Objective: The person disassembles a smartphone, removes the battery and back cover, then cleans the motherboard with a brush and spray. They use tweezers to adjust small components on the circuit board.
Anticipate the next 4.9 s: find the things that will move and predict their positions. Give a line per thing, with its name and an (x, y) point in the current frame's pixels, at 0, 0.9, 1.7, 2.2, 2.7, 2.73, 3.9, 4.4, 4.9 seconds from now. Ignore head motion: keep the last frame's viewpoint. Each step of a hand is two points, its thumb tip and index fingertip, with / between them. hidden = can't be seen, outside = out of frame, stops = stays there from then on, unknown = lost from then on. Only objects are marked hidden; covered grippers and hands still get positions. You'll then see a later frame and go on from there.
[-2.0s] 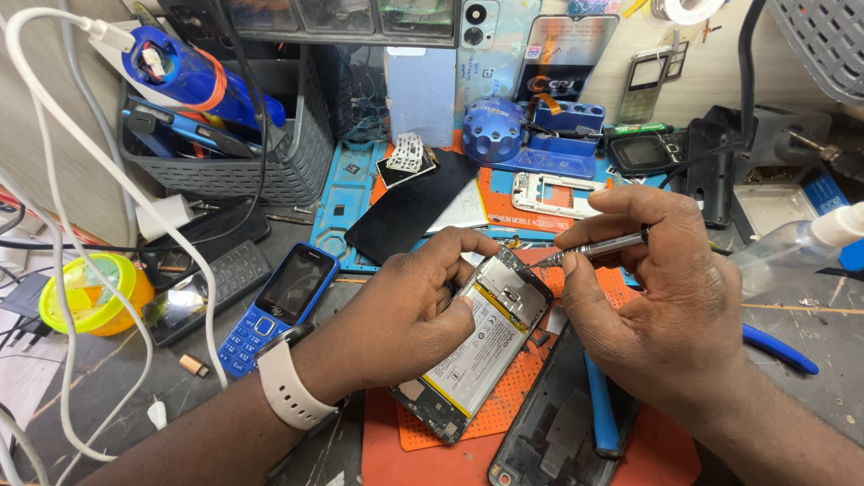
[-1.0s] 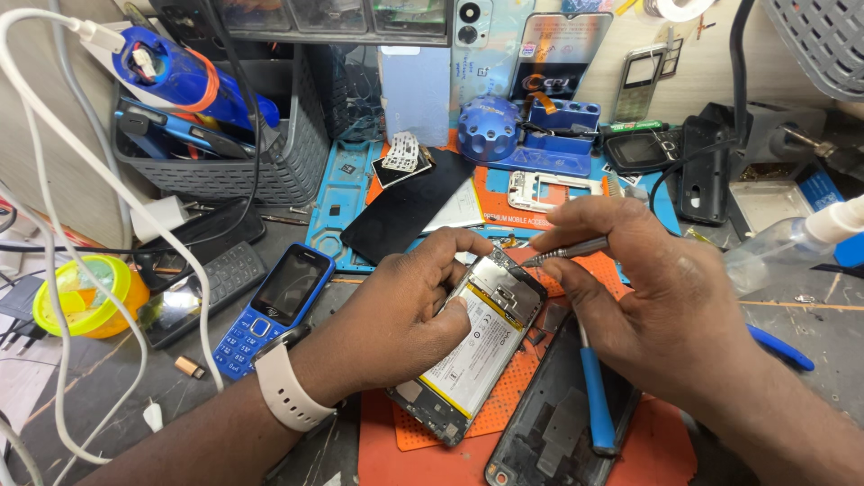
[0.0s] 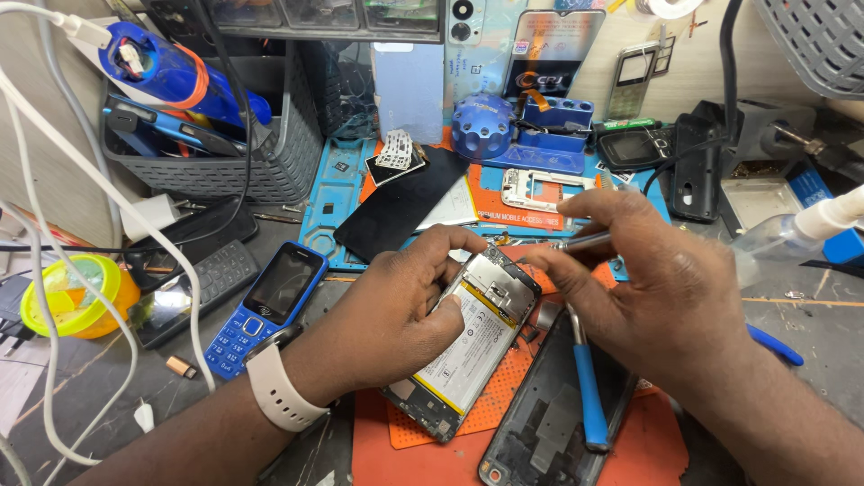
smartphone body with silver battery: (464, 343) (449, 297) (429, 286) (388, 231) (398, 239) (399, 242) (433, 283) (479, 282) (484, 274)
black Vivo back cover: (556, 410) (556, 410) (556, 410) (555, 363) (563, 273) (559, 275) (615, 270) (592, 198) (536, 240)
silver precision screwdriver: (581, 243) (630, 207) (594, 262) stops
blue-handled pry tool: (586, 375) (586, 375) (586, 375) (604, 360) (639, 343) (642, 347) hidden hidden hidden
orange perforated mat: (502, 367) (502, 367) (502, 367) (499, 370) (486, 353) (486, 355) (491, 369) stops
left hand: (451, 311)/(479, 248) (429, 263)/(446, 207) (399, 258)/(406, 207) (346, 217)/(328, 166) (360, 220)/(346, 167) (362, 220)/(348, 167) (407, 251)/(410, 190) (437, 265)/(426, 191) (437, 257)/(423, 178)
right hand: (543, 265)/(573, 206) (602, 220)/(643, 150) (565, 384)/(534, 379) (593, 293)/(557, 261) (604, 230)/(598, 223) (602, 232)/(597, 224) (592, 210)/(589, 295) (610, 204)/(594, 185) (560, 236)/(490, 237)

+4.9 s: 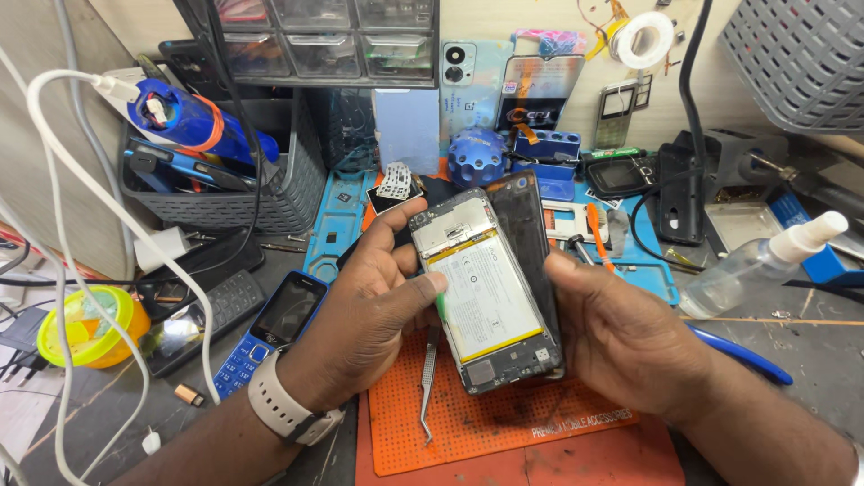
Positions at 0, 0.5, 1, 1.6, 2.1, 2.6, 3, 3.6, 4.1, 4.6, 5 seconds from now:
smartphone body with silver battery: (483, 290) (455, 296) (471, 288) (450, 295) (462, 287) (489, 290) (471, 296) (447, 256) (449, 254) (441, 246) (449, 247)
black Vivo back cover: (528, 257) (555, 236) (526, 238) (482, 285) (488, 285) (493, 287) (470, 297) (446, 257) (449, 254) (441, 247) (449, 248)
left hand: (440, 275)/(424, 203) (424, 263)/(437, 220) (436, 307)/(413, 196) (451, 307)/(413, 201) (440, 315)/(403, 204) (450, 319)/(457, 206) (433, 270)/(443, 229) (384, 220)/(411, 224) (389, 223)/(412, 222) (378, 217)/(401, 221) (384, 219)/(409, 219)
right hand: (552, 253)/(488, 256) (593, 225)/(522, 233) (527, 298)/(550, 221) (463, 343)/(514, 270) (471, 342)/(516, 274) (472, 366)/(513, 270) (448, 408)/(488, 266) (511, 301)/(529, 347) (508, 293)/(523, 342) (526, 312)/(511, 297) (524, 291)/(530, 333)

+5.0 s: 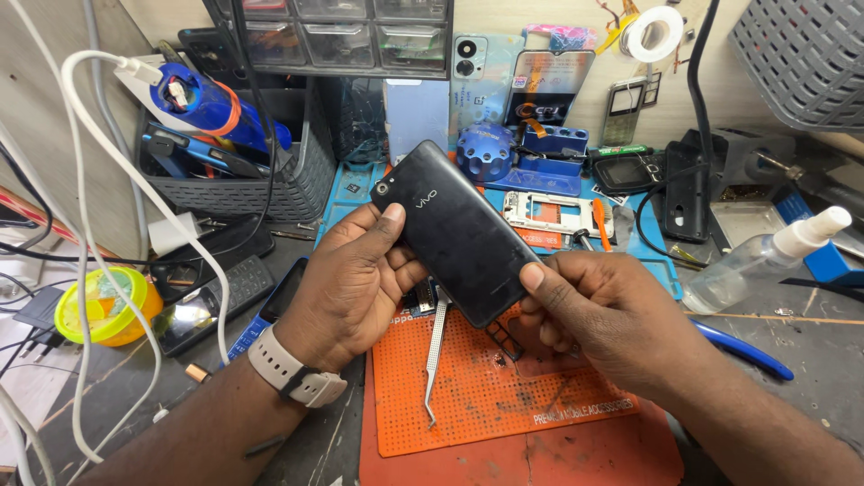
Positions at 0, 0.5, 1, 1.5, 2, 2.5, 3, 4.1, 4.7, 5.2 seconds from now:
smartphone body with silver battery: (458, 234) (473, 221) (471, 232) (503, 325) (494, 373) (471, 397) (492, 342) (494, 272) (496, 243) (519, 212)
black Vivo back cover: (458, 234) (473, 221) (471, 232) (503, 325) (494, 373) (471, 397) (492, 342) (494, 272) (496, 243) (519, 212)
left hand: (395, 205)/(419, 206) (416, 215)/(430, 234) (416, 217)/(437, 234) (465, 266)/(485, 288) (484, 299)/(496, 334) (493, 325)/(458, 356) (460, 304)/(480, 312) (434, 239)/(453, 262) (437, 242)/(478, 284) (463, 272)/(454, 341)
right hand: (530, 277)/(535, 320) (507, 292)/(514, 334) (545, 252)/(544, 298) (556, 255)/(549, 302) (542, 279)/(528, 310) (519, 298)/(531, 334) (567, 237)/(548, 274) (522, 308)/(534, 349) (526, 300)/(524, 336) (516, 304)/(518, 323)

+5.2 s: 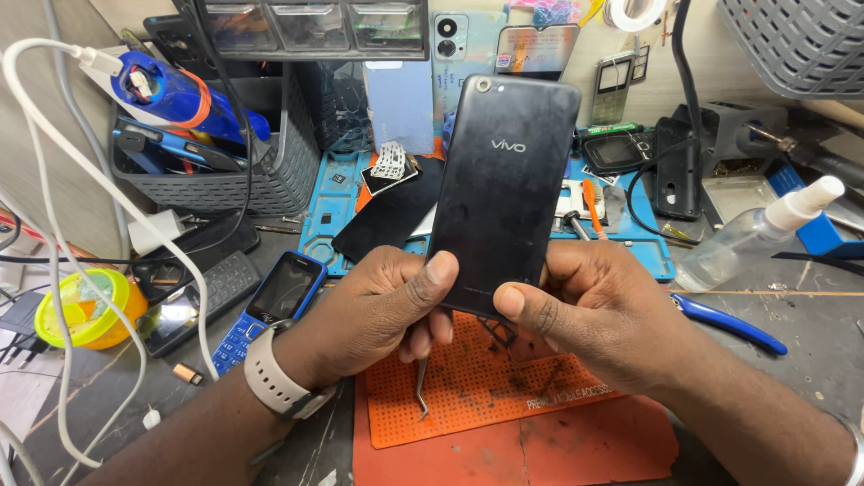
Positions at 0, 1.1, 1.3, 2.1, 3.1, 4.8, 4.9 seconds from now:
smartphone body with silver battery: (502, 197) (467, 342) (427, 315) (413, 317) (415, 341) hidden hidden
black Vivo back cover: (502, 197) (467, 342) (427, 315) (413, 317) (415, 341) hidden hidden
small black SIM tray: (495, 328) (495, 328) (495, 328) (529, 227) (496, 284) hidden hidden
left hand: (445, 261)/(439, 334) (447, 237)/(486, 269) (431, 224)/(457, 246) (450, 280)/(467, 279) (471, 304)/(473, 300) (429, 245)/(438, 253) (430, 242)/(443, 254)
right hand: (501, 293)/(505, 312) (551, 233)/(531, 285) (540, 242)/(519, 282) (549, 246)/(547, 228) (539, 294)/(521, 287) outside/(848, 371) unknown

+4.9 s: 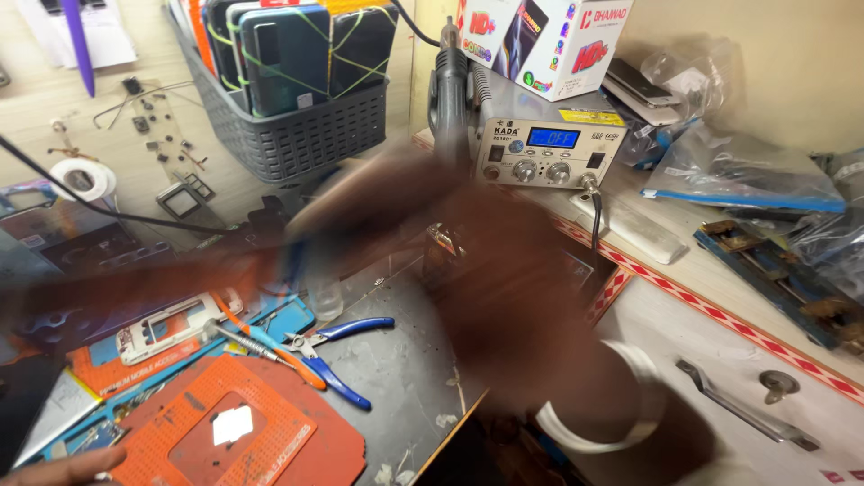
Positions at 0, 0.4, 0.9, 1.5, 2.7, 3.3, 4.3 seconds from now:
smartphone body with silver battery: hidden (670, 102) (641, 133) (597, 181) stops
black Vivo back cover: hidden (670, 102) (641, 133) (597, 181) stops
black cardboard box with holographic lid: (490, 273) (490, 273) (490, 273) (465, 279) (480, 262) (479, 260) (361, 341)
left hand: (76, 456)/(117, 450) (40, 426)/(136, 422) (68, 442)/(136, 435) (76, 473)/(152, 455) outside/(185, 464) outside/(195, 463) outside/(195, 473)
right hand: (431, 268)/(410, 232) (693, 111)/(724, 138) (587, 155)/(604, 146) (494, 273)/(499, 237) (539, 227)/(510, 212) (527, 234)/(524, 212) (542, 263)/(551, 264)

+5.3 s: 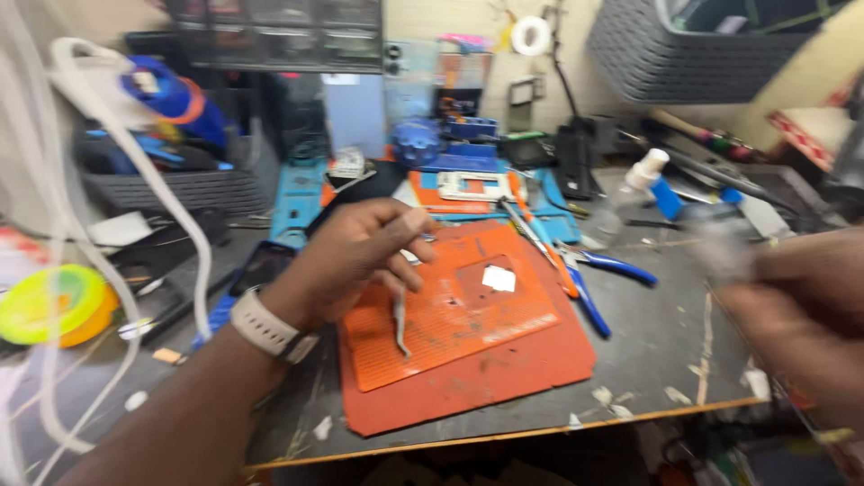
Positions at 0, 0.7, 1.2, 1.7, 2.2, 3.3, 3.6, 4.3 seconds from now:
small black phone with exposed green circuit board: (718, 246) (409, 264) (434, 243) (429, 243) (435, 268) (430, 231) (427, 233) (391, 198)
left hand: (419, 212)/(435, 231) (402, 275)/(400, 247) (416, 272)/(415, 241) (416, 269)/(406, 245) (424, 253)/(432, 223) (413, 243)/(431, 234) (412, 242)/(433, 231) (377, 208)/(392, 210)
right hand: (732, 259)/(740, 231) (422, 264)/(420, 218) (441, 264)/(443, 248) (437, 262)/(449, 235) (439, 262)/(417, 245) (462, 249)/(437, 232) (461, 249)/(436, 239) (454, 247)/(444, 226)

